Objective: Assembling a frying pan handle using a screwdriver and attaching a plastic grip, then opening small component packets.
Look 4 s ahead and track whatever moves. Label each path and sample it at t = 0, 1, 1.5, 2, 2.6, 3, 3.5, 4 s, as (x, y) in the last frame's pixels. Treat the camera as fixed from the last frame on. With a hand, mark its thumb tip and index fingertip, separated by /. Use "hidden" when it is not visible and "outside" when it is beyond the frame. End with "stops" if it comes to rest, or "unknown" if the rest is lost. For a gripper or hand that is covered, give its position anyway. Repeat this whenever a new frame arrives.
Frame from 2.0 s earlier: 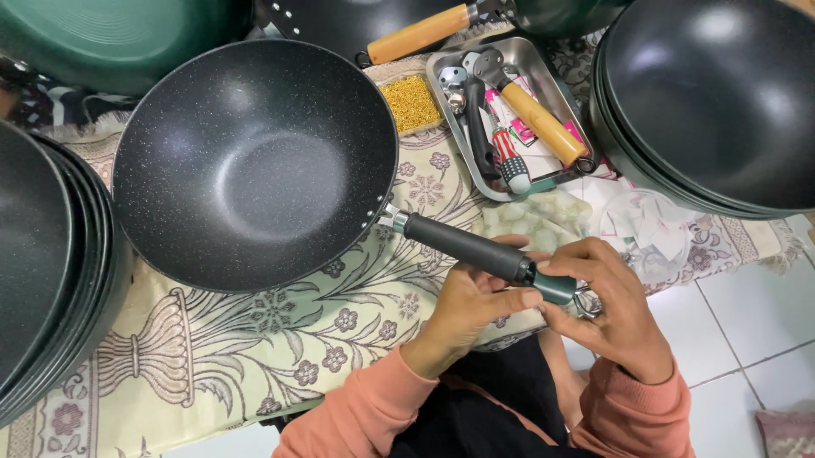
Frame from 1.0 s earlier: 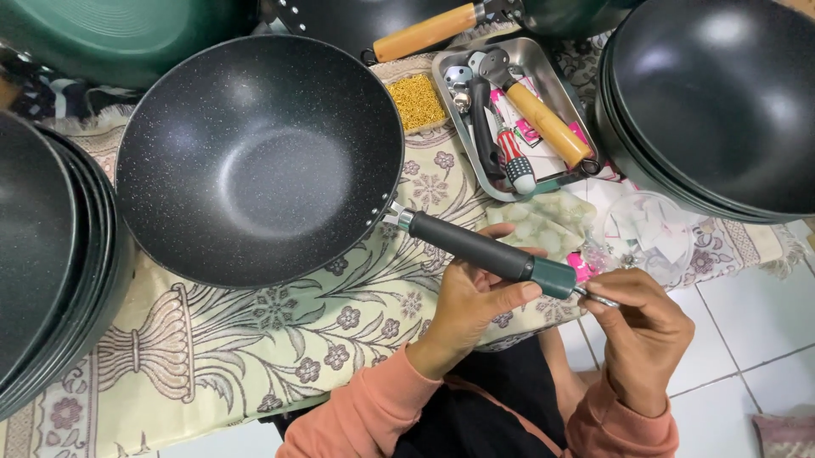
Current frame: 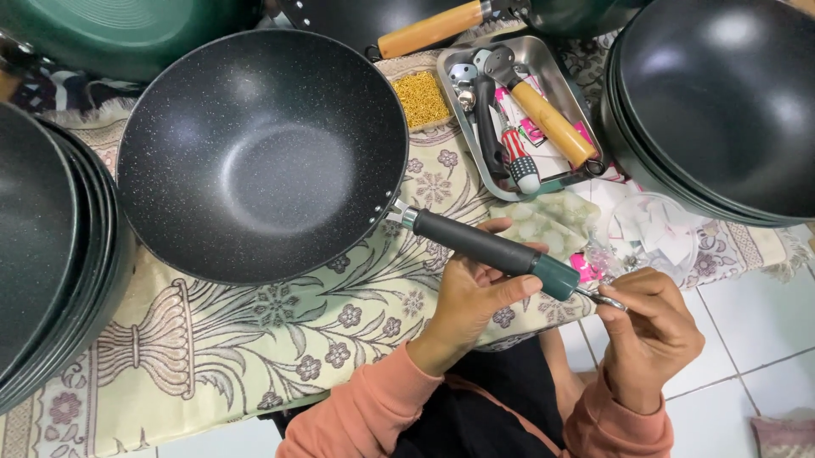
right hand: (594, 303)/(608, 288) (599, 297)/(614, 300) (591, 325)/(610, 298) (604, 310)/(632, 285) (583, 317)/(597, 301) (610, 300)/(603, 274) (596, 306)/(604, 293) (595, 313)/(588, 300)

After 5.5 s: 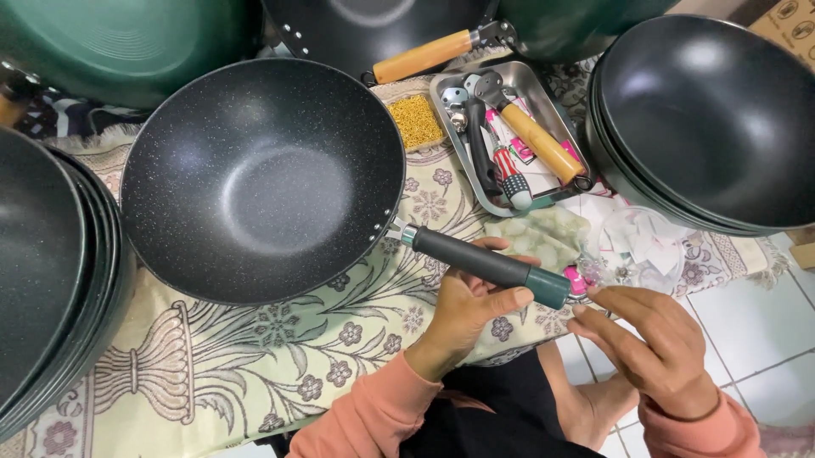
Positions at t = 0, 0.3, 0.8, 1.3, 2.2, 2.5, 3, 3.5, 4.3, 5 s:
right hand: (571, 324)/(581, 311) (591, 302)/(593, 283) (562, 314)/(588, 284) (588, 286)/(579, 325) (567, 313)/(590, 281) (557, 315)/(579, 295) (582, 308)/(580, 302) (557, 323)/(588, 284) (578, 304)/(580, 303) (575, 304)/(582, 304)

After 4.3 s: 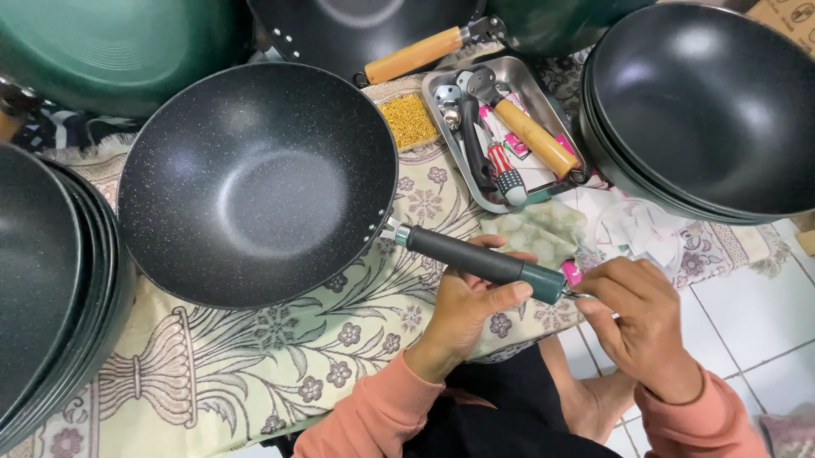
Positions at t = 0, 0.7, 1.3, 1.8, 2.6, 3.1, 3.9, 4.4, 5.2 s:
left hand: (520, 295)/(501, 241) (521, 296)/(503, 240) (521, 294)/(501, 238) (522, 295)/(503, 240) (521, 295)/(502, 240) (520, 297)/(501, 241) (518, 293)/(501, 238) (431, 245)/(445, 229) (412, 239)/(440, 223)
right hand: (573, 297)/(576, 296) (571, 297)/(578, 296) (578, 296)/(572, 292) (569, 298)/(583, 287) (571, 294)/(574, 298) (560, 311)/(588, 278) (555, 300)/(583, 272) (577, 276)/(570, 315) (557, 308)/(571, 265)

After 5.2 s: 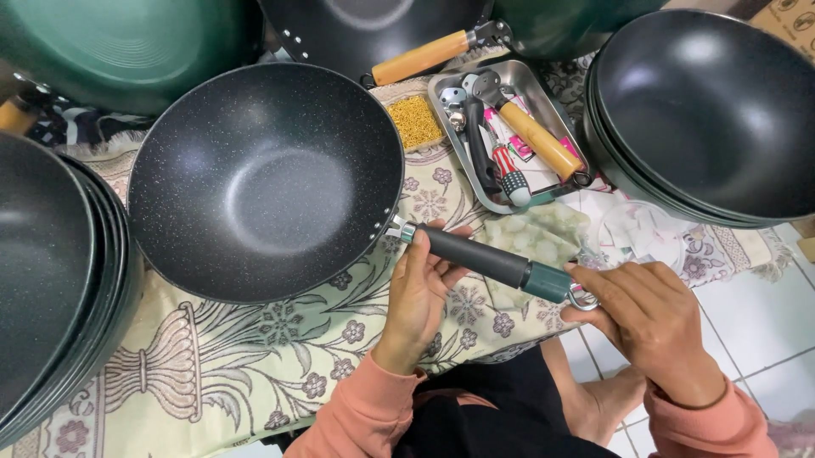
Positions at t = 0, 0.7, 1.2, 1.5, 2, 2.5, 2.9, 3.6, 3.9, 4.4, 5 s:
left hand: (416, 238)/(443, 223) (533, 299)/(535, 260) stops
right hand: (559, 307)/(573, 265) (559, 315)/(581, 279) (598, 282)/(576, 312) (566, 309)/(586, 278) (554, 314)/(587, 277) (566, 319)/(578, 271) (588, 271)/(576, 314) (576, 302)/(578, 294) (572, 294)/(574, 294) (556, 303)/(579, 271) (561, 294)/(577, 276)

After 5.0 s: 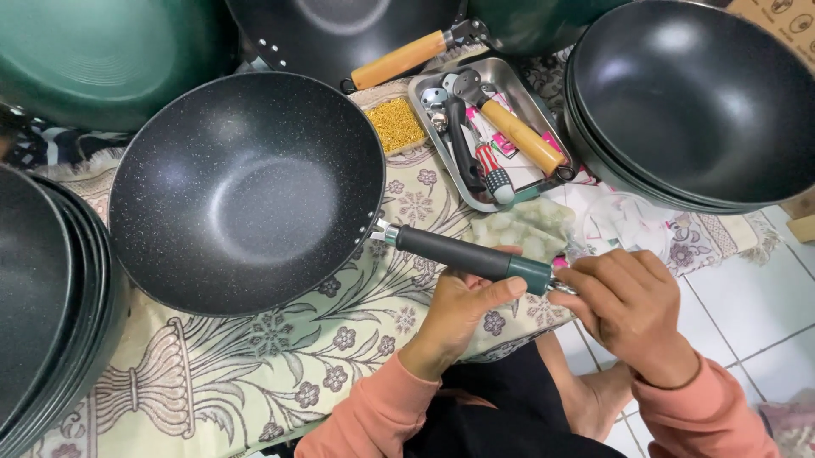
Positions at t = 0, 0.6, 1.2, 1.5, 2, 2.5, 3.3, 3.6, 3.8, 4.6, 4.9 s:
black speckled wok with black and green handle: (248, 193) (250, 191) (251, 192) (252, 192) (250, 192) (249, 193) (247, 193) (247, 192) (244, 192) (256, 205) (265, 210)
silver eye bolt: (564, 288) (564, 284) (563, 285) (562, 289) (562, 287) (556, 283) (559, 286) (560, 290) (559, 291) (514, 421) (511, 421)
left hand: (520, 290)/(519, 250) (519, 290)/(516, 250) (524, 284)/(514, 246) (525, 286)/(515, 246) (519, 292)/(516, 252) (521, 285)/(512, 247) (521, 285)/(512, 247) (521, 286)/(513, 250) (522, 287)/(512, 250) (470, 413)/(478, 363) outside/(411, 439)
right hand: (547, 289)/(562, 269) (542, 296)/(570, 270) (544, 307)/(568, 263) (567, 271)/(554, 324) (542, 299)/(569, 264) (562, 283)/(553, 299) (564, 271)/(556, 324) (563, 259)/(558, 330) (562, 260)/(567, 332) (487, 299)/(468, 282) (418, 300)/(413, 228)

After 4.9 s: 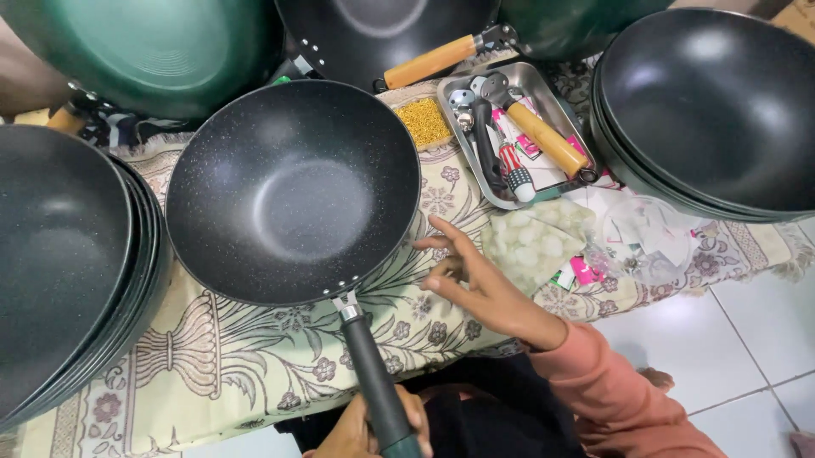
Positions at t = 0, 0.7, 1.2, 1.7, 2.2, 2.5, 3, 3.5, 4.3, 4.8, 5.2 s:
black speckled wok with black and green handle: (294, 193) (297, 183) (282, 175) stops
silver eye bolt: (515, 411) (507, 410) (507, 395) hidden hidden hidden hidden hidden hidden hidden hidden
left hand: outside/(417, 415) (466, 402)/(477, 344) (458, 208)/(442, 156) (450, 207)/(429, 167) (447, 200)/(427, 161) (445, 196)/(427, 155) stops
right hand: (431, 285)/(431, 217) (415, 244)/(421, 177) (435, 133)/(431, 121) (416, 118)/(415, 123) (416, 101)/(421, 100) (430, 87)/(431, 87) (433, 84)/(428, 80) (420, 128)/(430, 117) (419, 111)/(425, 114) (424, 90)/(425, 91) (423, 87)/(423, 86)

